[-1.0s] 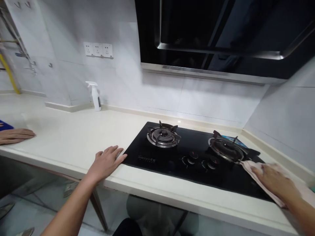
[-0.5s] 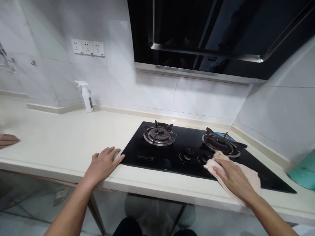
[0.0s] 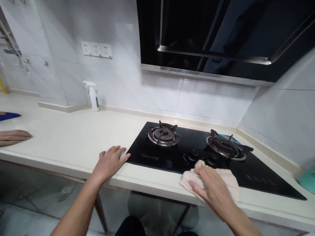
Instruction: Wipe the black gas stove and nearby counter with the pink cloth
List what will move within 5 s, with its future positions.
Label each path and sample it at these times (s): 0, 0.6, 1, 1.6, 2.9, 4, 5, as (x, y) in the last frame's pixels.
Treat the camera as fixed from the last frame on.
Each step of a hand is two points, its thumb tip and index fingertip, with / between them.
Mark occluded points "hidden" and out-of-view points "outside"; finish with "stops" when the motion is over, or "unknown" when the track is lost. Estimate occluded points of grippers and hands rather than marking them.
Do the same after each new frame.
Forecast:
pink cloth: (211, 183) (204, 184) (256, 188) (209, 155) (194, 143) (197, 139) (197, 140)
right hand: (191, 181)/(193, 174) (190, 183)/(188, 173) (236, 166)/(238, 168) (199, 146)/(198, 145) (184, 137)/(185, 137) (186, 133)/(185, 132) (186, 137)/(185, 137)

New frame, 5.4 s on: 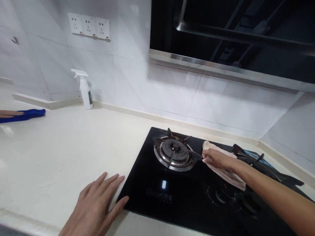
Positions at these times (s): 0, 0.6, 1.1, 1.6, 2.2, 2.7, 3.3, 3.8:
pink cloth: (223, 165) (223, 165) (212, 157) (216, 165) (211, 162) (201, 153) (216, 171) (214, 178)
right hand: (206, 161)/(205, 160) (207, 162)/(206, 162) (197, 150)/(197, 148) (198, 164)/(196, 161) (194, 153)/(197, 148) (189, 145)/(194, 144) (198, 174)/(204, 173) (198, 188)/(203, 189)

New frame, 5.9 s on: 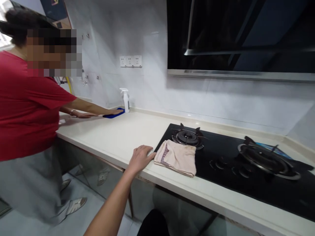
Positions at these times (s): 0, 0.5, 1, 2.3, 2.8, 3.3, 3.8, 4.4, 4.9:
pink cloth: (176, 157) (180, 156) (192, 163) (143, 151) (162, 166) (268, 209) (203, 180) (183, 172) (268, 206)
left hand: (156, 153)/(154, 150) (168, 154)/(167, 146) (214, 171)/(206, 153) (157, 153)/(155, 147) (185, 176)/(179, 158) outside (228, 211)/(230, 184) (204, 194)/(207, 173) outside/(310, 207)

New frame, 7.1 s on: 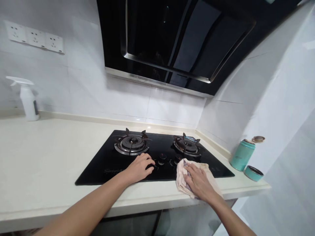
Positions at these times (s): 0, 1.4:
pink cloth: (196, 180) (238, 189)
right hand: (187, 174)/(183, 168) (235, 177)/(236, 179)

